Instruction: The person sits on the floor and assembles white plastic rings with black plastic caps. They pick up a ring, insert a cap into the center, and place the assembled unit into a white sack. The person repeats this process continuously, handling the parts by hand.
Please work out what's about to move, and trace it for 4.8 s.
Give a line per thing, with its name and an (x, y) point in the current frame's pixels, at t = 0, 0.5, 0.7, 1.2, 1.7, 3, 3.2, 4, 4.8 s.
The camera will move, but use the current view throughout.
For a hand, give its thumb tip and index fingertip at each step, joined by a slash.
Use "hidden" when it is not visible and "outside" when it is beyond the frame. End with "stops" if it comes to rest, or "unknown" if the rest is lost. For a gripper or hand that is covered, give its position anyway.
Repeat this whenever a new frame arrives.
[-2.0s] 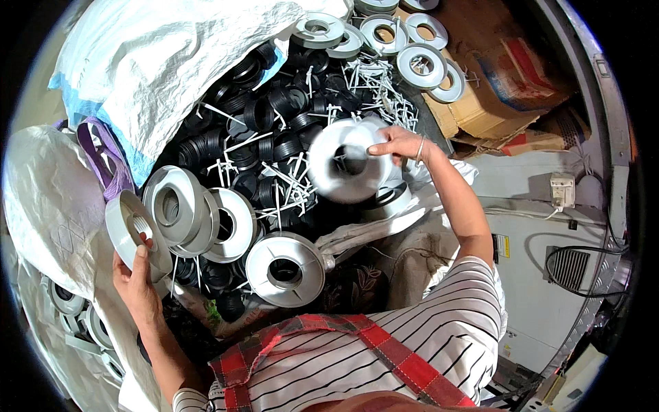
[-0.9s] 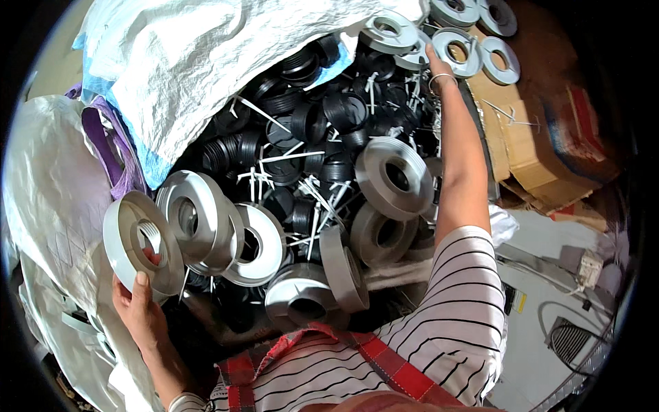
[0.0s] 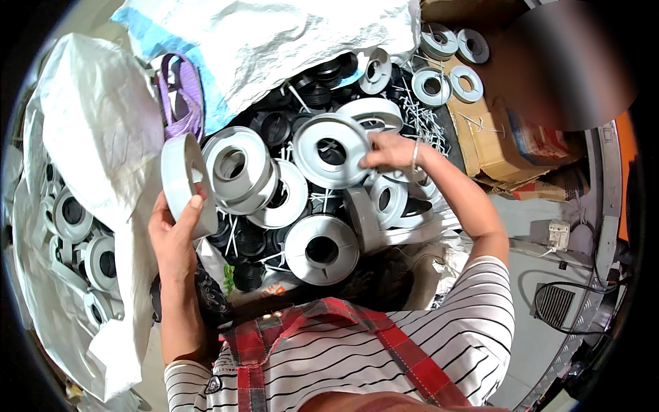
white plastic ring: (187, 185) (201, 177) (194, 167) (41, 197) (63, 265) hidden hidden hidden hidden
white plastic ring: (235, 163) (235, 163) (235, 163) (235, 163) (235, 163) (225, 208) (226, 225) hidden hidden
white plastic ring: (248, 181) (248, 181) (248, 181) (248, 181) (248, 181) (248, 181) (248, 181) (217, 184) (193, 227)
black plastic cap: hidden hidden hidden (314, 119) (286, 192) (228, 284) (231, 301) hidden hidden
left hand: (198, 197)/(190, 182) (218, 192)/(200, 176) (213, 178)/(193, 160) (93, 213)/(39, 214) (77, 269)/(73, 262) (197, 310)/(210, 287) (202, 310)/(214, 287) unknown
right hand: (364, 154)/(370, 150) (306, 31)/(311, 22) (304, 46)/(304, 44) (311, 117)/(316, 97) (294, 192)/(301, 188) (227, 301)/(227, 256) (242, 314)/(217, 284) (233, 243)/(226, 221) (228, 292)/(232, 250)

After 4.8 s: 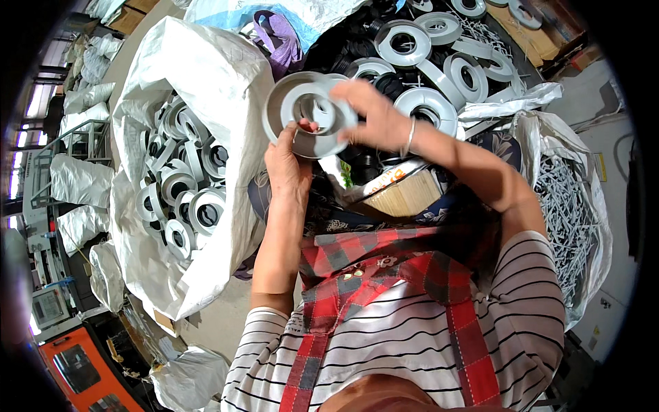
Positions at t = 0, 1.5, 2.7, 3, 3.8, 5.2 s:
white plastic ring: (307, 113) (320, 131) hidden hidden hidden hidden
white plastic ring: hidden (341, 95) (313, 124) (320, 117) (348, 139) hidden
white plastic ring: (370, 77) (370, 77) (370, 77) (370, 77) (370, 77) (315, 105)
black plastic cap: hidden hidden hidden (323, 106) (362, 133) hidden
left hand: (290, 125)/(300, 119) (327, 149)/(325, 129) (306, 116)/(307, 118) (302, 114)/(316, 110) (328, 136)/(342, 130) (309, 98)/(313, 96)
right hand: (342, 132)/(343, 90) (347, 120)/(367, 135) (350, 70)/(344, 63) (340, 115)/(333, 104) (366, 146)/(346, 108) (355, 47)/(350, 41)

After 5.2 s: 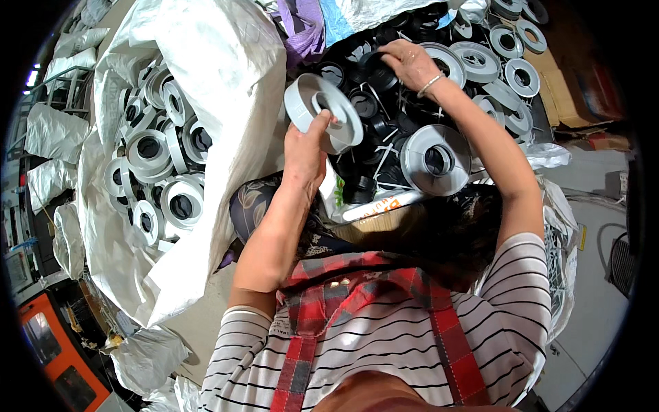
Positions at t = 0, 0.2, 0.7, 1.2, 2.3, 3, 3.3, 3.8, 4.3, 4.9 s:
white plastic ring: (468, 111) (468, 111) (468, 111) (468, 111) (468, 111) (468, 111) (468, 111) (459, 113) (311, 125) (341, 128)
white plastic ring: (441, 66) (441, 66) (441, 66) (441, 66) (341, 113) (372, 147) (370, 144) (114, 141) (156, 146) (156, 146)
white plastic ring: (323, 113) (354, 114) (373, 156) (331, 138) hidden hidden hidden hidden hidden hidden
black plastic cap: (375, 66) (369, 108) (392, 171) (361, 157) hidden hidden hidden hidden hidden hidden
black plastic cap: hidden hidden hidden hidden hidden (383, 150) (389, 134) (117, 145) (156, 141) (156, 141)
left hand: (325, 112)/(329, 107) (334, 114)/(348, 108) (351, 161)/(369, 159) (344, 183)/(335, 159) (326, 117)/(322, 112) (351, 149)/(366, 145) (364, 176)/(373, 159) (208, 143)/(164, 112) (309, 129)/(308, 122) (324, 122)/(337, 117)
right hand: (386, 59)/(383, 50) (365, 108)/(371, 89) (406, 185)/(382, 146) (377, 137)/(383, 154) (368, 70)/(383, 43) (411, 177)/(369, 156) (388, 161)/(393, 146) (448, 121)/(461, 108) (363, 102)/(371, 93) (364, 134)/(360, 115)

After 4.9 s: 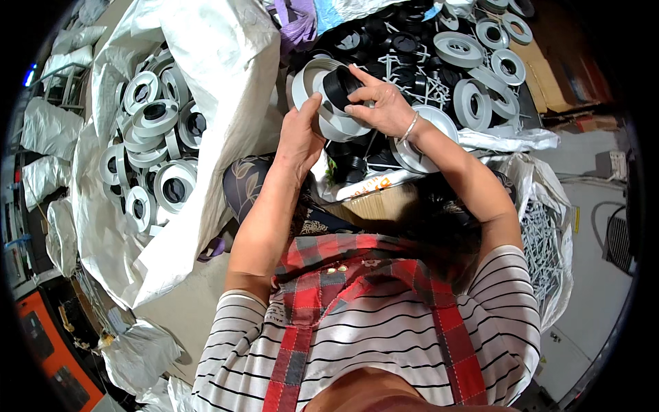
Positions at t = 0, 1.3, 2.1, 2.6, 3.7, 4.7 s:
white plastic ring: (329, 100) (176, 58) hidden hidden hidden hidden
white plastic ring: (424, 138) (424, 138) (366, 137) (324, 100) (355, 139) (138, 127)
white plastic ring: hidden hidden (422, 137) (422, 137) (422, 137) (408, 125)
black plastic cap: (343, 89) (201, 51) hidden hidden hidden hidden
black plastic cap: hidden hidden hidden (384, 56) (369, 134) (140, 126)
left hand: (313, 95)/(326, 93) (196, 102)/(195, 67) (366, 173)/(377, 136) (327, 96)/(331, 94) (346, 155)/(356, 142) (315, 115)/(292, 96)
right hand: (351, 109)/(347, 92) (417, 100)/(426, 89) (387, 100)/(394, 105) (387, 75)/(394, 76) (379, 167)/(365, 125) (418, 122)/(429, 106)

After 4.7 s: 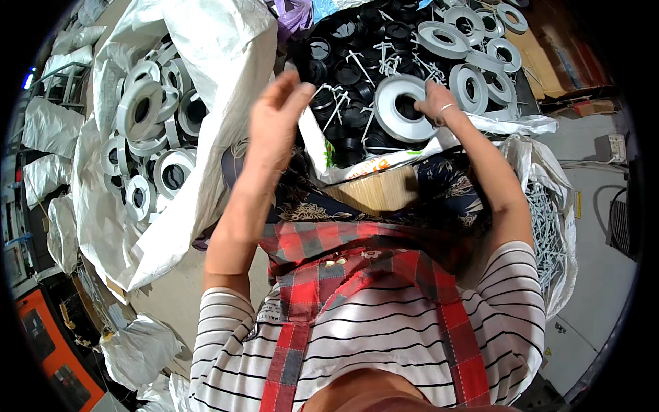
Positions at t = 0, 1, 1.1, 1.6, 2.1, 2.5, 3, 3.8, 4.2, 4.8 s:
white plastic ring: (444, 39) (444, 39) (444, 39) (444, 39) (446, 38) (375, 48) (287, 81) (374, 111) (387, 131) (155, 54)
white plastic ring: (140, 107) (179, 132) stops
white plastic ring: (406, 108) (328, 86) (343, 92) (341, 96) (114, 69) (134, 96) hidden hidden hidden hidden
black plastic cap: (142, 109) (179, 133) stops
black plastic cap: hidden (342, 79) (357, 86) (362, 95) (120, 64) hidden hidden hidden hidden hidden
black plastic cap: hidden hidden hidden hidden hidden hidden (321, 50) (385, 110) (394, 130) (148, 65)
left hand: (311, 86)/(289, 73) (311, 84)/(325, 84) (325, 92)/(339, 93) (334, 106)/(346, 97) (174, 54)/(125, 65) (321, 76)/(328, 86) (299, 80)/(300, 89) (349, 92)/(365, 96) (360, 104)/(376, 111) (246, 42)/(226, 27)
right hand: (416, 105)/(427, 91) (345, 96)/(344, 71) (361, 106)/(356, 61) (365, 120)/(375, 105) (424, 48)/(436, 41) (394, 85)/(391, 66) (303, 64)/(317, 50) (392, 132)/(377, 86) (408, 150)/(381, 112) (446, 95)/(460, 87)

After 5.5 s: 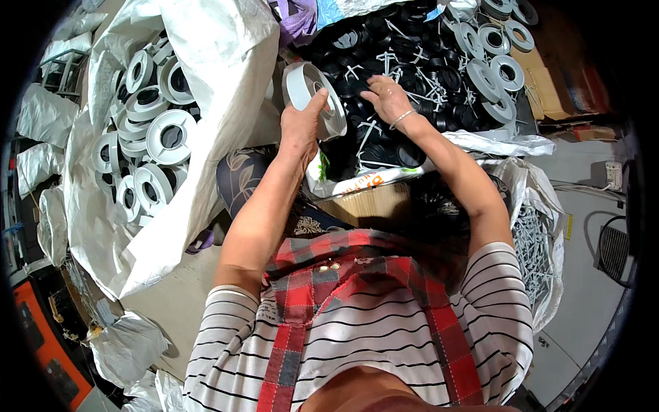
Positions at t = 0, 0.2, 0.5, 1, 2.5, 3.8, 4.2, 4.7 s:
white plastic ring: (315, 100) (347, 104) (371, 131) (340, 86) hidden hidden hidden hidden
white plastic ring: (483, 79) (483, 79) (483, 79) (483, 79) (332, 79) (250, 15) hidden hidden
white plastic ring: (498, 104) (498, 104) (498, 104) (498, 104) (498, 104) (498, 104) (495, 106) (408, 48)
black plastic cap: (362, 93) (360, 97) (378, 129) (347, 84) hidden hidden hidden hidden
black plastic cap: hidden hidden hidden hidden (383, 44) outside hidden hidden
left hand: (324, 92)/(324, 95) (332, 94)/(342, 94) (347, 109)/(360, 115) (333, 103)/(319, 90) (350, 56)/(350, 61) (316, 26)/(280, 23) (377, 40)/(361, 21) (399, 67)/(393, 68)
right hand: (365, 96)/(372, 92) (358, 113)/(363, 86) (385, 150)/(374, 107) (396, 127)/(399, 103) (381, 55)/(388, 44) (434, 84)/(440, 76) (476, 113)/(487, 105) (490, 93)/(504, 90)

